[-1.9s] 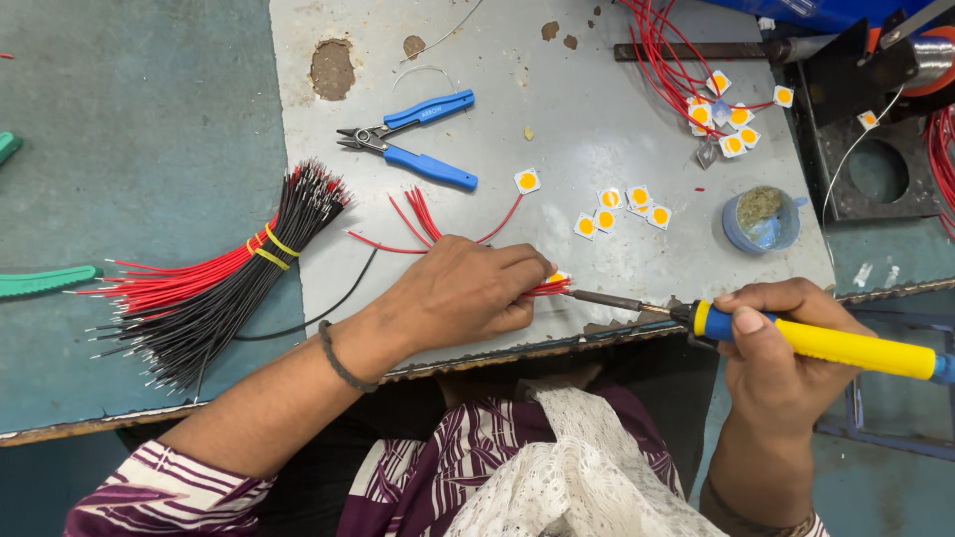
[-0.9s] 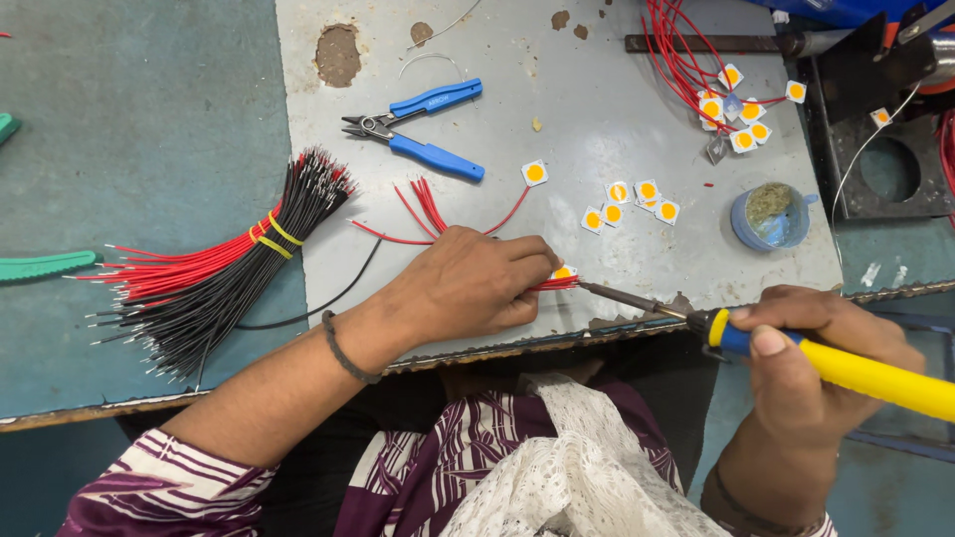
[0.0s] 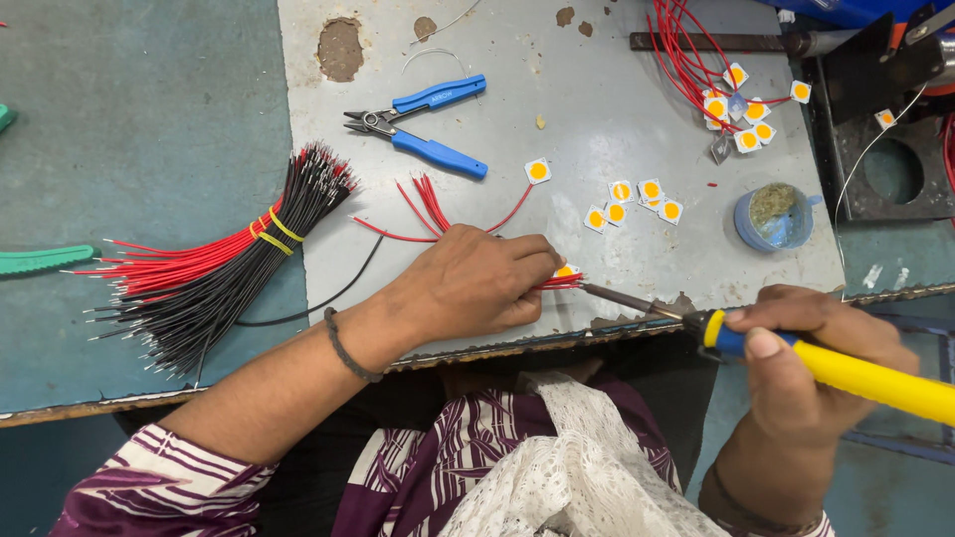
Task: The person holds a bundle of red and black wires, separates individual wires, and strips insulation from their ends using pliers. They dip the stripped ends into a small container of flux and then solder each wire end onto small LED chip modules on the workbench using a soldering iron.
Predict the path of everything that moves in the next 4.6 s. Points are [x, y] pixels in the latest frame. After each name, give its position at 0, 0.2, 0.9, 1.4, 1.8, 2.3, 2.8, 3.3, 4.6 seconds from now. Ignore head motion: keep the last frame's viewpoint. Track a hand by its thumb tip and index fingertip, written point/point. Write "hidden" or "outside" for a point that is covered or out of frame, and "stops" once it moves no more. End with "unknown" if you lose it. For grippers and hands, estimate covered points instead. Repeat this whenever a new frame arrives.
yellow and blue soldering iron: [783, 349] [772, 346] [772, 346] [772, 347] [790, 340] [728, 133] [655, 73] [659, 75] [654, 223]
small bunch of red wires: [437, 216] [439, 216] [439, 217] [439, 216] [440, 216] [455, 214] [463, 214] [464, 215] [412, 209]
left hand: [531, 293]/[542, 271] [531, 293]/[544, 270] [533, 294]/[540, 272] [532, 293]/[541, 273] [535, 294]/[545, 272] [546, 292]/[548, 270] [550, 291]/[552, 273] [549, 291]/[552, 275] [525, 241]/[509, 236]
right hand: [756, 335]/[753, 315] [741, 334]/[739, 317] [741, 331]/[738, 315] [740, 334]/[738, 315] [787, 327]/[780, 315] [719, 111]/[706, 113] [641, 51]/[632, 58] [653, 52]/[643, 58] [625, 247]/[630, 229]

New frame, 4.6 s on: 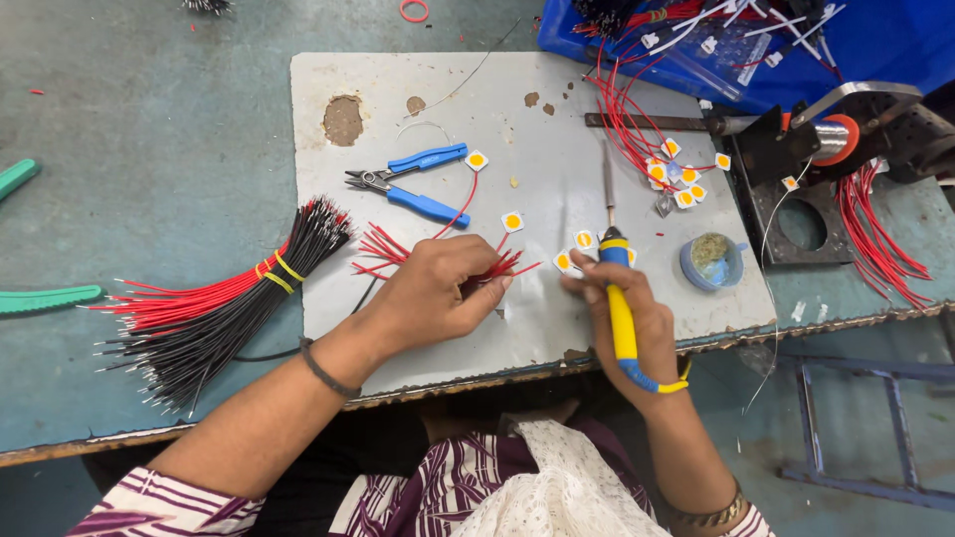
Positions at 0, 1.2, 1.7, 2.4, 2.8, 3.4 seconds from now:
yellow and blue soldering iron: [615, 268] [594, 278] [711, 313] [725, 369] stops
small bunch of red wires: [400, 257] [420, 263] stops
white and yellow LED chip: [564, 261] [536, 316] stops
left hand: [503, 285]/[488, 280] [509, 334]/[508, 319] [508, 333]/[518, 314] stops
right hand: [592, 290]/[595, 274] [546, 327]/[569, 294] [718, 362]/[736, 306] [721, 368]/[718, 346] [713, 374]/[708, 351] [715, 364]/[712, 345]

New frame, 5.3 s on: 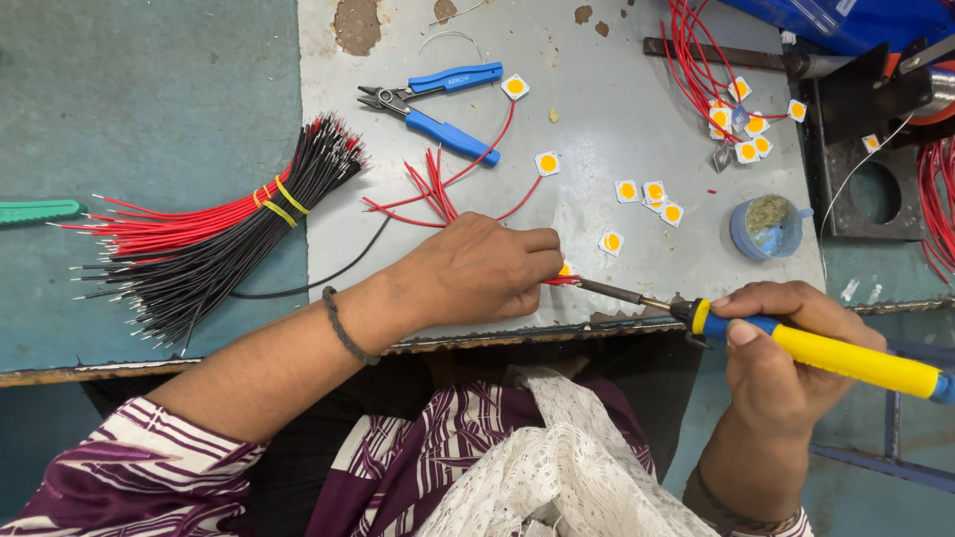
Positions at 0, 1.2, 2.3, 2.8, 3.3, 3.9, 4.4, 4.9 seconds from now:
yellow and blue soldering iron: [758, 331] [655, 236] [628, 227] [627, 231] [739, 275] [768, 334] [758, 323] [759, 338]
small bunch of red wires: [445, 206] [407, 197] [432, 196] [437, 201] [442, 197] stops
white and yellow LED chip: [610, 242] [576, 261] [564, 261] stops
left hand: [531, 287]/[533, 270] [526, 227]/[530, 212] [525, 282]/[527, 265] [529, 287]/[536, 268] [531, 283]/[542, 264] [529, 284]/[540, 263] [535, 283]/[540, 265] [537, 287]/[536, 266]
right hand: [744, 329]/[743, 311] [606, 270]/[625, 243] [565, 274]/[598, 240] [570, 278]/[599, 245] [734, 310]/[760, 260] [778, 334]/[772, 325] [742, 309]/[738, 301] [739, 325]/[737, 309]

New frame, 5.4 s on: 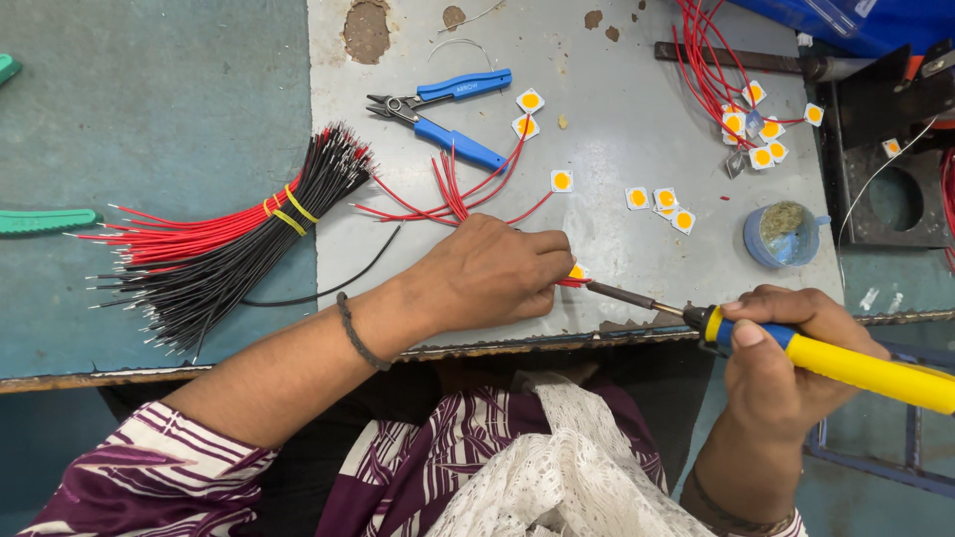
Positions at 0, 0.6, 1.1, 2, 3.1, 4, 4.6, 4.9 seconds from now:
yellow and blue soldering iron: [776, 342] [781, 341] [777, 340] [795, 263] [638, 225] [635, 226] [636, 231] [629, 231]
small bunch of red wires: [457, 207] [457, 207] [458, 206] [448, 202] [435, 213] [429, 201] stops
white and yellow LED chip: [576, 273] [576, 273] [576, 273] [574, 275] [540, 139] stops
white and yellow LED chip: [637, 198] [637, 198] [637, 198] [637, 198] [577, 263] stops
left hand: [546, 290]/[546, 271] [548, 292]/[546, 271] [548, 292]/[543, 272] [538, 281]/[542, 261] [534, 283]/[531, 269] [528, 278]/[523, 264] [529, 282]/[540, 258] [527, 285]/[540, 260]
right hand: [747, 323]/[746, 312] [761, 325]/[761, 316] [749, 324]/[748, 312] [797, 302]/[805, 254] [579, 275]/[617, 234] [574, 271]/[613, 233] [578, 272]/[615, 235] [575, 276]/[608, 236]

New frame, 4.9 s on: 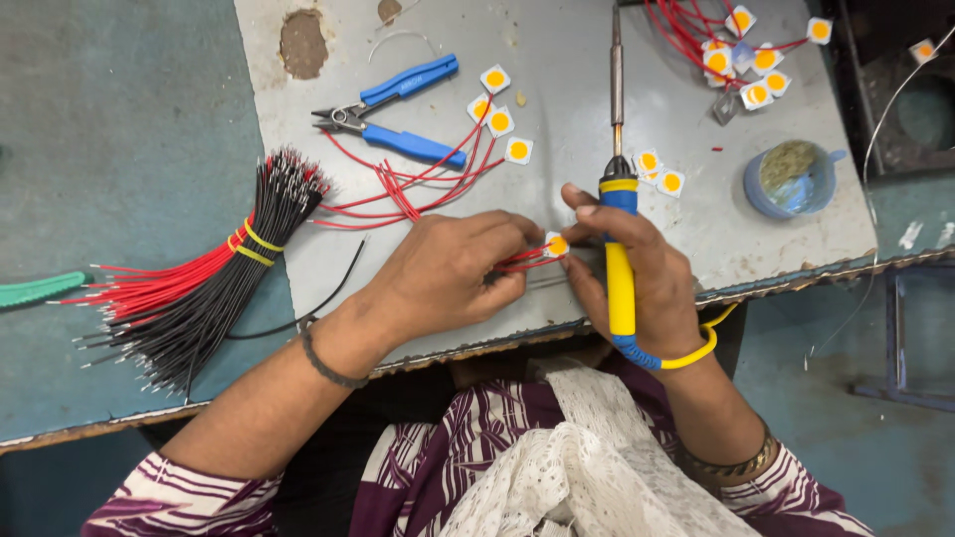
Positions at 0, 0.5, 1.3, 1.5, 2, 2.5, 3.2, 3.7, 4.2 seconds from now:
yellow and blue soldering iron: [618, 201] [613, 212] [660, 222] [758, 261] [782, 313] [770, 311] [775, 322] [767, 333] [815, 217]
small bunch of red wires: [407, 207] [411, 208] [419, 210] [422, 212] [425, 209] [429, 210] stops
left hand: [519, 274]/[528, 246] [523, 282]/[529, 256] [523, 289]/[540, 251] [526, 288]/[539, 251] [528, 281]/[539, 253] [530, 279]/[541, 252] [530, 279]/[543, 252] [530, 281]/[544, 252] [538, 277]/[545, 252]
right hand: [570, 256]/[592, 212] [567, 266]/[586, 225] [623, 258]/[640, 219] [754, 294]/[780, 236] [806, 308]/[802, 295] [761, 298]/[755, 286] [762, 312]/[762, 300] [735, 328]/[735, 302] [856, 212]/[842, 210]

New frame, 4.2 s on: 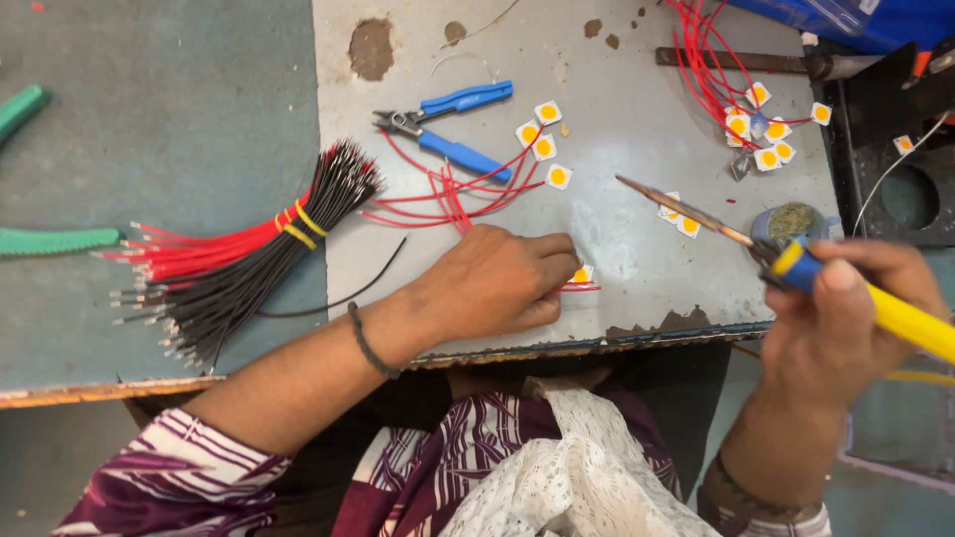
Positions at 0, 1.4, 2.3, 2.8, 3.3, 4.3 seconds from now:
yellow and blue soldering iron: [806, 273] [678, 86] [842, 188] [827, 281] [802, 358] [776, 384]
small bunch of red wires: [458, 216] [478, 215] [474, 218] stops
right hand: [843, 272]/[829, 270] [673, 55]/[669, 80] [888, 160]/[839, 193] [886, 263]/[855, 271] [821, 348]/[810, 344] [756, 370]/[761, 352]

